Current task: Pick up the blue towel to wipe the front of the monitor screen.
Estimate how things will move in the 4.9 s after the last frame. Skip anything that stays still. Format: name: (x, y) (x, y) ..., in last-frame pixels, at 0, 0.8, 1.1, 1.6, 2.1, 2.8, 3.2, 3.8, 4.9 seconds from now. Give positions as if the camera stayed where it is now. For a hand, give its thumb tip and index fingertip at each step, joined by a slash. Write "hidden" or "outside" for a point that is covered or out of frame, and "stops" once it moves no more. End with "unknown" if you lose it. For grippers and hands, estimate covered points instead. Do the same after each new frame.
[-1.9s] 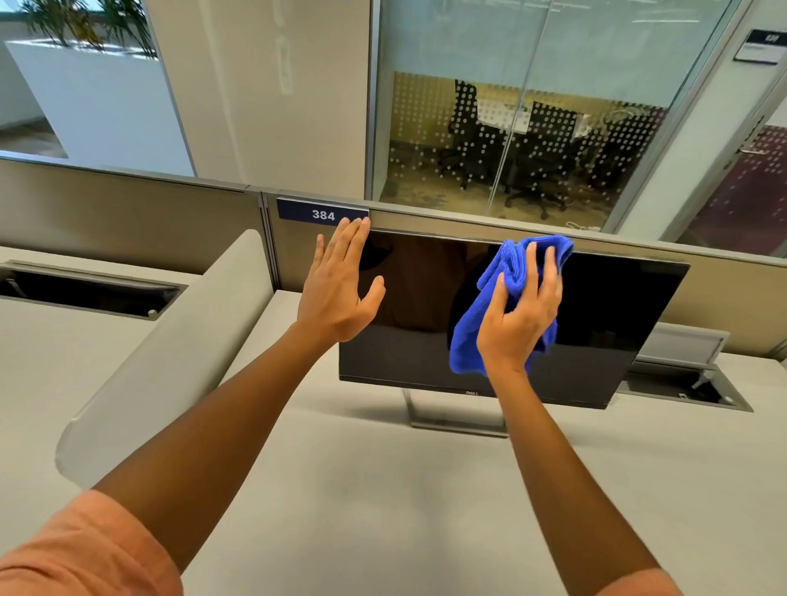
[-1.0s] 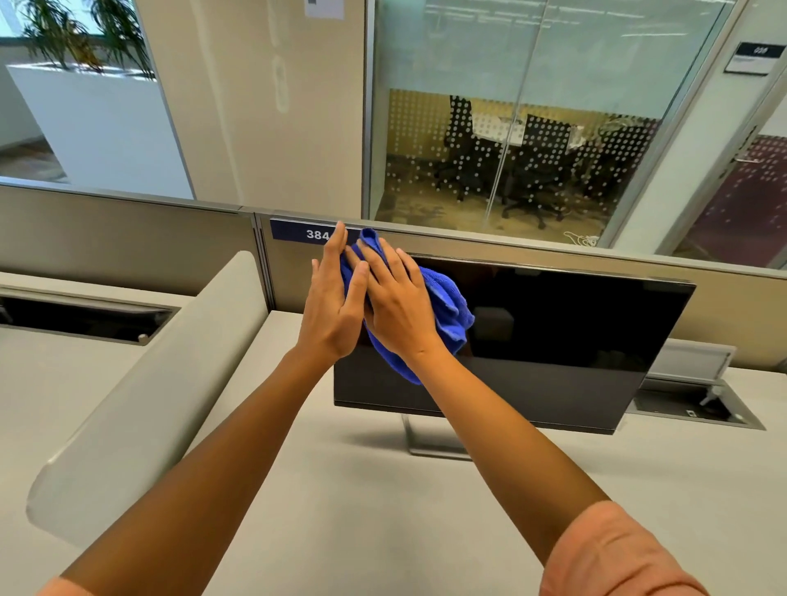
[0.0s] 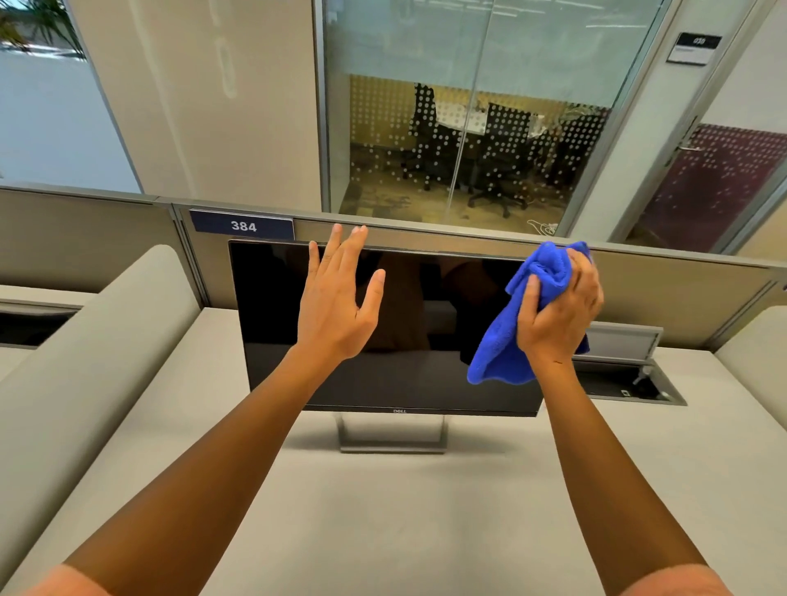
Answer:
blue towel: (531, 313) (459, 393) (412, 409) (524, 361) (458, 317) (328, 323) (320, 388) (416, 418) (530, 520)
left hand: (377, 266)/(361, 227) (379, 273)/(360, 232) (377, 276)/(359, 236) (370, 282)/(358, 236) (367, 281)/(349, 230) (260, 270)/(240, 223) (273, 275)/(242, 228) (280, 279)/(241, 231) (339, 336)/(315, 282)
right hand: (540, 275)/(566, 252) (449, 370)/(482, 344) (384, 414)/(362, 378) (539, 332)/(576, 314) (457, 282)/(497, 256) (261, 327)/(254, 284) (277, 404)/(248, 381) (392, 426)/(356, 406) (511, 476)/(524, 464)

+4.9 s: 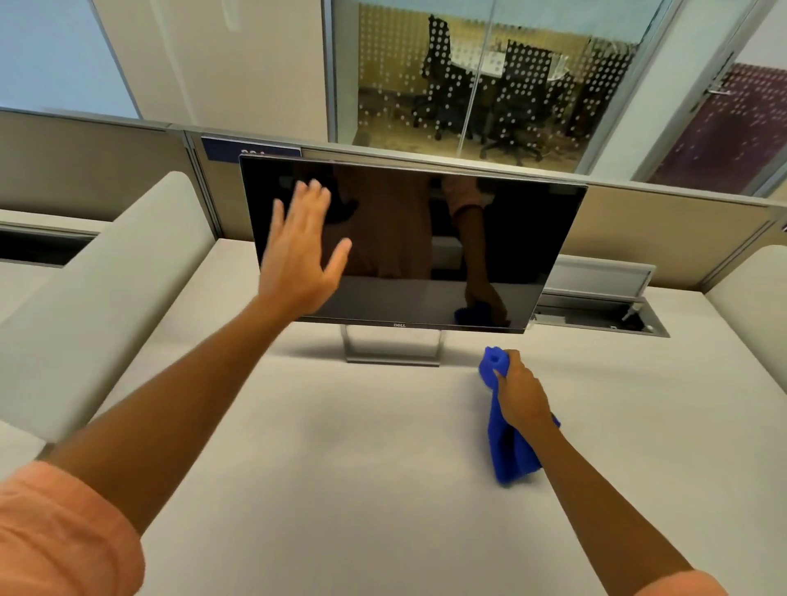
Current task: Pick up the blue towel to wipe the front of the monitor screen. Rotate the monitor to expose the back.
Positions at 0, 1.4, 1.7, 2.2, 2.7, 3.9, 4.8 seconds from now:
blue towel: (510, 418) (442, 391) (406, 388) (362, 359) (373, 364) (564, 477) (563, 473)
left hand: (345, 240)/(323, 191) (354, 380)/(349, 353) (341, 371)/(329, 345) (306, 361)/(297, 339) (317, 363)/(308, 341) (362, 370)/(347, 347) (332, 334)/(326, 326)
right hand: (497, 382)/(509, 374) (422, 379)/(442, 369) (376, 382)/(394, 361) (339, 350)/(356, 343) (341, 366)/(340, 341) (531, 430)/(539, 422) (541, 315)/(543, 309)

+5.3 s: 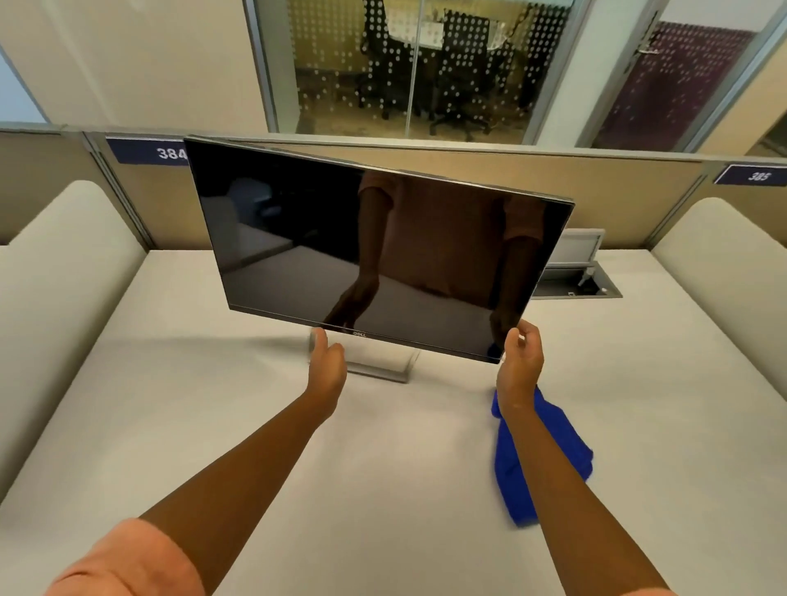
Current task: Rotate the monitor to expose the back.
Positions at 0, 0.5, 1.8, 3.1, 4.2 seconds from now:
black Dell monitor with stand: (373, 256) (407, 256) (361, 320) (310, 269) (371, 248)
right hand: (517, 331)/(517, 322) (517, 378)/(519, 368) (308, 497)/(327, 447) (238, 410)/(235, 362) (358, 341)/(377, 327)

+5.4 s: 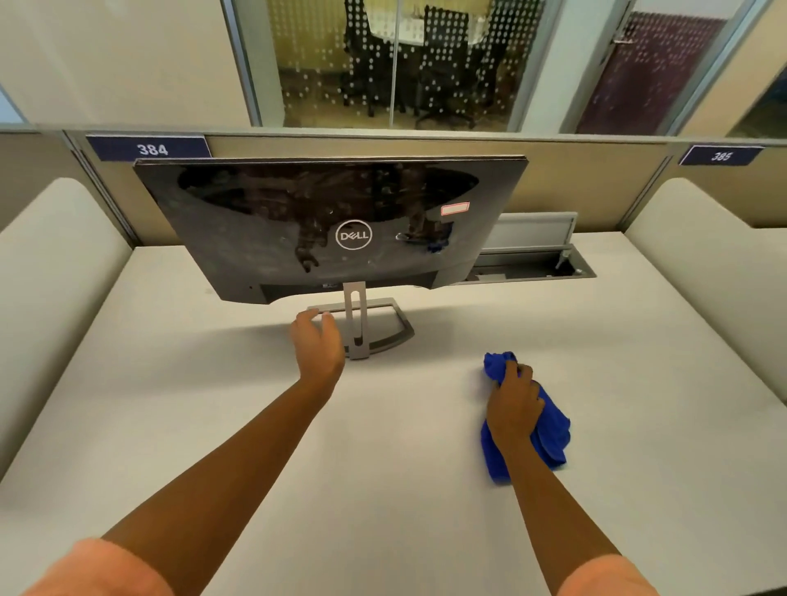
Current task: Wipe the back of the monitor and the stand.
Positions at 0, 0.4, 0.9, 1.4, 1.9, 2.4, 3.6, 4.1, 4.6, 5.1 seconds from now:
blue towel: (524, 420) (498, 289) (511, 195) (467, 182) (501, 186) (484, 189) (465, 195) (362, 186) (240, 187) (231, 224)
left hand: (327, 317)/(324, 315) (368, 283)/(369, 269) (307, 194)/(273, 134) (311, 191)/(281, 135) (316, 195)/(279, 133) (317, 197)/(280, 138) (194, 211)/(138, 139) (173, 219)/(129, 137) (119, 193)/(103, 126) (102, 171)/(67, 108)
right hand: (508, 382)/(517, 364) (498, 261)/(519, 230) (503, 184)/(516, 144) (424, 192)/(427, 149) (480, 191)/(483, 148) (448, 193)/(448, 147) (428, 183)/(439, 149) (328, 196)/(331, 152) (203, 200)/(181, 156) (218, 236)/(164, 218)

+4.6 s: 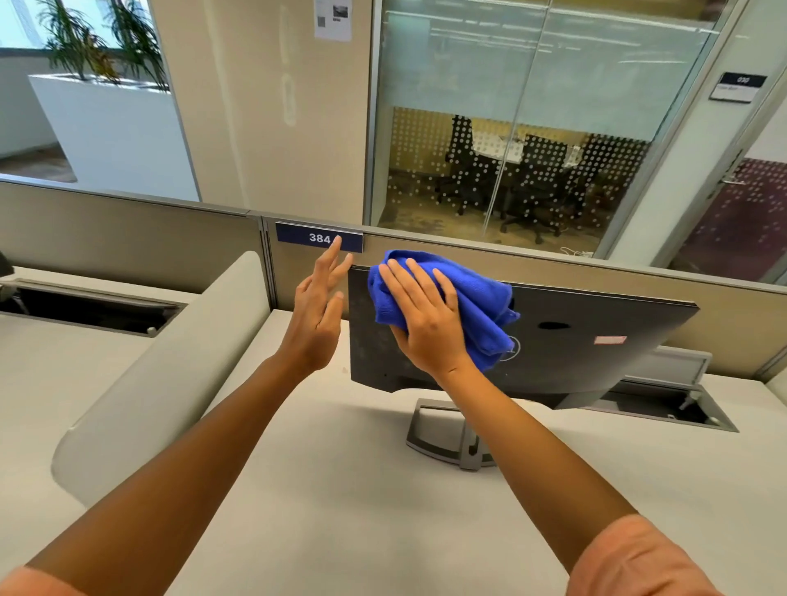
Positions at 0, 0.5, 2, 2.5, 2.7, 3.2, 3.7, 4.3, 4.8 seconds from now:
blue towel: (448, 307) (421, 331) (515, 325) (604, 334) (549, 323) (476, 362) (491, 330) (471, 366) (443, 334)
left hand: (340, 292)/(349, 243) (341, 277)/(332, 229) (379, 288)/(361, 246) (376, 290)/(358, 247) (363, 283)/(357, 246) (361, 284)/(357, 249) (357, 285)/(359, 249) stops
right hand: (391, 303)/(388, 267) (387, 331)/(354, 312) (488, 310)/(490, 277) (564, 316)/(564, 283) (500, 315)/(502, 279) (443, 368)/(416, 355) (452, 325)/(435, 296) (433, 382)/(407, 364) (394, 348)/(373, 325)

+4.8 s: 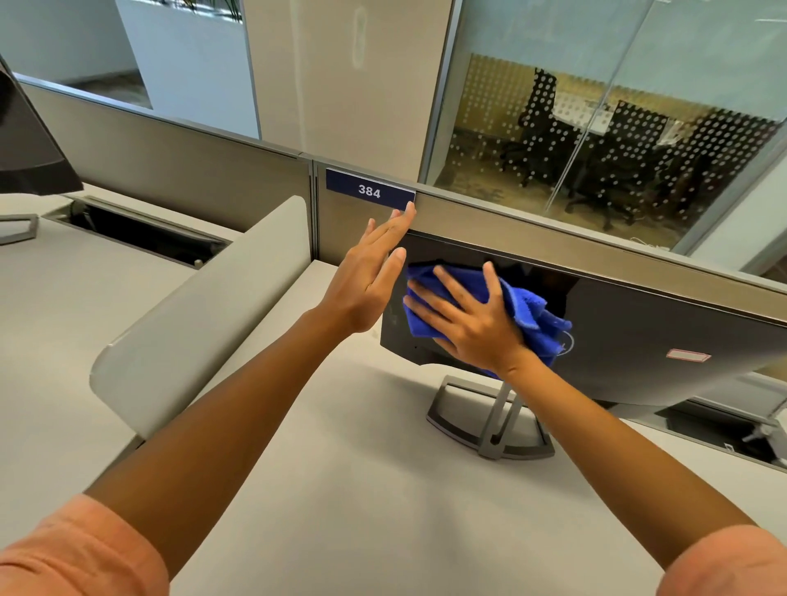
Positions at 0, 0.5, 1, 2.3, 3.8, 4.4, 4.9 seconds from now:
blue towel: (487, 315) (510, 351) (447, 336) (442, 358) (481, 360) (468, 324) (523, 314)
left hand: (395, 246)/(407, 208) (390, 242)/(409, 208) (385, 236)/(409, 213) (386, 242)/(405, 218) (388, 243)/(405, 211) (401, 244)/(407, 208) (417, 242)/(407, 204)
right hand: (431, 321)/(412, 293) (474, 344)/(438, 335) (415, 342)/(388, 322) (428, 367)/(386, 349) (459, 353)/(425, 334) (428, 316)/(405, 286) (486, 298)/(475, 257)

